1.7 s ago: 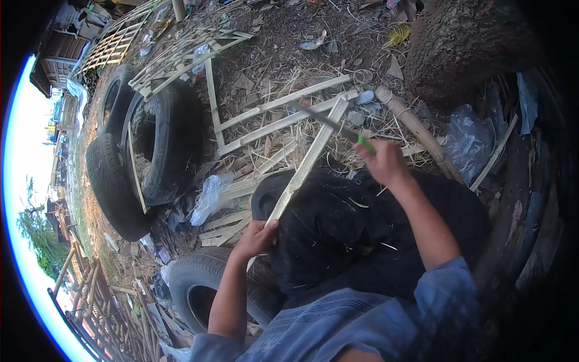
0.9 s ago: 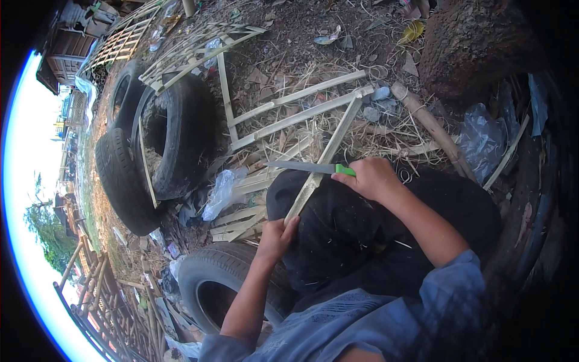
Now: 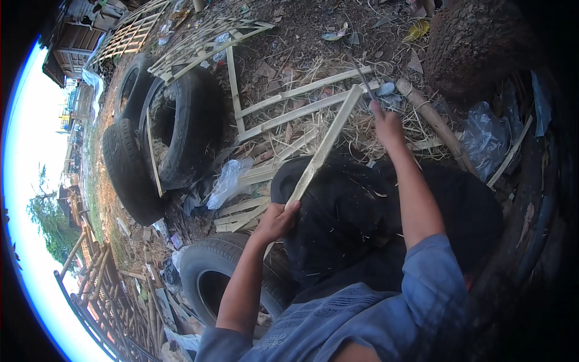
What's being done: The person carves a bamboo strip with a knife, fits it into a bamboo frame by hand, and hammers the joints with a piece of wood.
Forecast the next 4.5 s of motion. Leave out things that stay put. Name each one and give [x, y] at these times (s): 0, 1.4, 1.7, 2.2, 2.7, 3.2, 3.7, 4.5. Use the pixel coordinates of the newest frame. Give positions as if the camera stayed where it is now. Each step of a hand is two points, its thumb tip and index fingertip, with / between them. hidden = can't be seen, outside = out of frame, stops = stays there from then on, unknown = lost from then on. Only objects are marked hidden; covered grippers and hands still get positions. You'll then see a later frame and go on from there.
knife with green handle: [369, 91] [348, 146] [341, 153] [332, 161] [332, 164] [329, 173] [338, 159] [333, 165]
bamboo strip with a knot: [310, 170] [321, 180] [319, 180] [314, 179] [315, 177] [315, 182] stops
left hand: [297, 200]/[291, 223] [308, 206]/[293, 219] [305, 205]/[292, 217] [305, 204]/[292, 216] [304, 204]/[291, 217] [303, 208]/[290, 217] [300, 211]/[291, 219] [298, 213]/[289, 217]
right hand: [371, 102]/[376, 127] [364, 165]/[364, 167] [360, 170]/[360, 173] [351, 176]/[353, 179] [351, 176]/[356, 184] [347, 187]/[352, 187] [356, 175]/[361, 178] [350, 180]/[357, 182]

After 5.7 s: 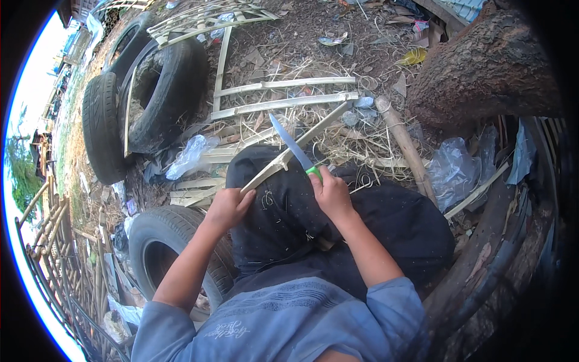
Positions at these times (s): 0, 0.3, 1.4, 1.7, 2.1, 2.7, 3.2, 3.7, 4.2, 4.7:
knife with green handle: [301, 156] [345, 126] [302, 149] [302, 149] [314, 138] [300, 153] [305, 149] [297, 155] [290, 162] [315, 138]
bamboo strip with a knot: [271, 168] [278, 165] [269, 161] [268, 162] [268, 161] [266, 157] stops
left hand: [254, 194]/[240, 204] [255, 189]/[236, 206] [241, 174]/[226, 202] [241, 174]/[226, 203] [242, 173]/[227, 204] [242, 172]/[228, 203] [242, 172]/[228, 203] [240, 173]/[227, 204] [241, 172]/[228, 203] [246, 171]/[237, 204]
right hand: [317, 169]/[322, 173] [341, 151]/[341, 158] [314, 163]/[320, 169] [313, 167]/[319, 170] [322, 160]/[322, 166] [320, 163]/[321, 167] [317, 165]/[319, 169] [309, 172]/[314, 172] [310, 173]/[308, 176] [326, 157]/[318, 161]

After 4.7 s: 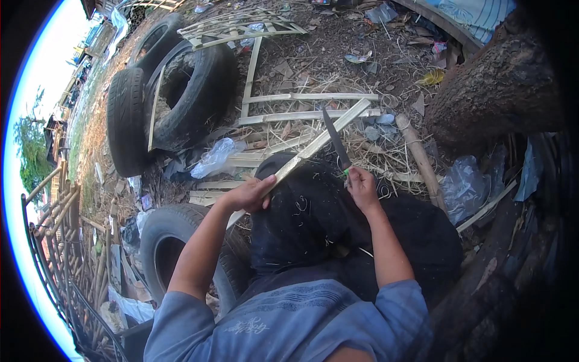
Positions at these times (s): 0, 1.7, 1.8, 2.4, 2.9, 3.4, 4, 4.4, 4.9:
knife with green handle: [340, 149] [327, 155] [325, 154] [346, 144] [332, 151] [337, 151] [332, 156] [315, 171] [325, 168]
bamboo strip with a knot: [294, 162] [304, 165] [304, 165] [303, 166] [307, 164] [310, 167] [312, 175] stops
left hand: [274, 175]/[262, 205] [298, 177]/[294, 195] [299, 177]/[294, 195] [299, 176]/[295, 193] [300, 176]/[293, 193] [306, 180]/[302, 197] [307, 185]/[301, 194] stops
right hand: [350, 167]/[341, 171] [336, 167]/[350, 164] [333, 169]/[347, 166] [342, 162]/[349, 170] [334, 164]/[346, 168] [337, 169]/[345, 181] [335, 171]/[350, 179] [319, 185]/[335, 191] [327, 180]/[342, 187]

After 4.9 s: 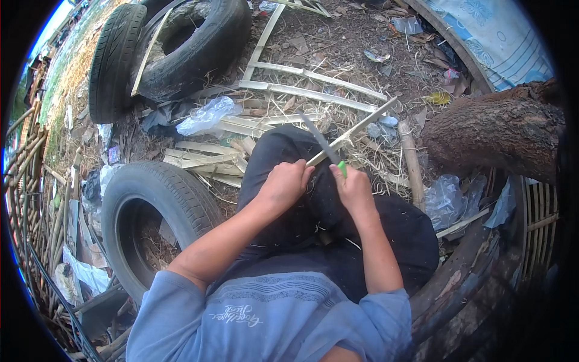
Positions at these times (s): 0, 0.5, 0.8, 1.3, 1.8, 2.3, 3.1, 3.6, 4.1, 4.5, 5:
knife with green handle: [330, 152] [325, 154] [389, 138] [337, 147] [373, 157] [419, 158] [356, 127] [333, 128] [364, 129] [396, 139] [320, 144]
bamboo strip with a knot: [316, 159] [316, 160] [312, 160] [320, 156] [316, 156] [315, 160] [318, 159] [316, 161] [316, 156] [311, 151] [300, 158]
left hand: [311, 168]/[300, 173] [308, 169]/[298, 173] [309, 167]/[297, 172] [306, 170]/[295, 174] [306, 167]/[296, 172] [307, 171]/[296, 173] [307, 170]/[298, 172] [309, 170]/[298, 173] [308, 167]/[297, 172] [284, 170]/[271, 186] [273, 179]/[260, 188]
right hand: [332, 164]/[341, 175] [336, 163]/[346, 176] [381, 156]/[384, 165] [342, 164]/[350, 176] [374, 173]/[375, 184] [413, 171]/[410, 183] [359, 151]/[362, 150] [346, 148]/[351, 146] [365, 154]/[367, 153] [390, 161]/[390, 167] [334, 152]/[342, 161]

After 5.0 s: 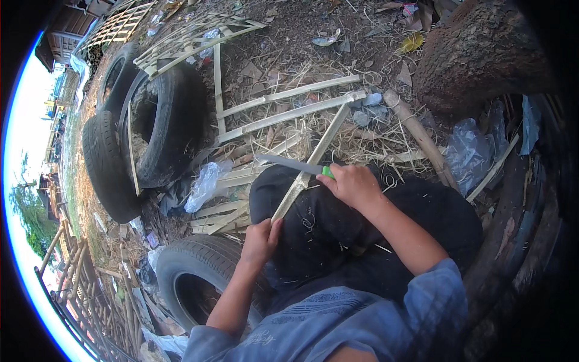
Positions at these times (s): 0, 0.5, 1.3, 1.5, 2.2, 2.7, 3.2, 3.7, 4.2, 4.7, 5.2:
knife with green handle: [308, 167] [302, 168] [323, 140] [398, 94] [315, 162] [385, 103] [323, 153] [339, 154] [341, 152] [319, 170] [353, 140]
bamboo strip with a knot: [297, 188] [297, 185] [294, 181] [297, 179] [303, 185] [301, 186] [299, 189] [300, 190] [293, 204] [299, 200] [299, 197]
right hand: [323, 171]/[339, 171] [318, 177]/[335, 178] [339, 142]/[351, 150] [398, 106]/[400, 121] [333, 172]/[344, 171] [394, 123]/[397, 126] [339, 155]/[352, 157] [350, 162]/[354, 171] [357, 171]/[357, 185] [341, 183]/[340, 191] [363, 163]/[362, 179]

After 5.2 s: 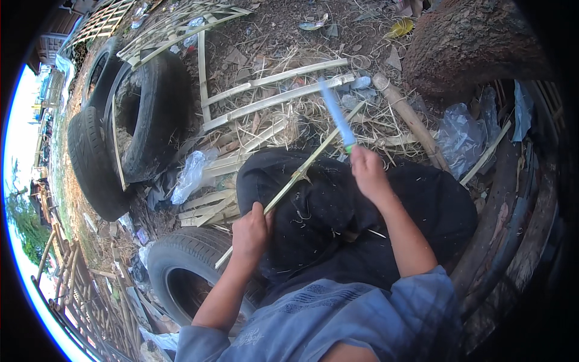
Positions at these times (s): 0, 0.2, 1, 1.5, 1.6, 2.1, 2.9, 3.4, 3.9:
knife with green handle: [342, 125] [344, 121] [344, 126] [333, 123] [330, 131] [310, 150] [328, 127] [323, 129] [321, 133]
bamboo strip with a knot: [289, 185] [289, 183] [282, 182] [278, 179] [279, 178] [276, 179] stops
left hand: [272, 211]/[259, 215] [271, 211]/[259, 215] [265, 211]/[254, 216] [260, 210]/[250, 216] stops
right hand: [353, 147]/[353, 164] [358, 143]/[356, 160] [351, 148]/[348, 165] [343, 146]/[338, 159] [343, 149]/[340, 161] [326, 161]/[325, 172] [335, 151]/[334, 164] [340, 145]/[337, 159] [337, 147]/[333, 162]

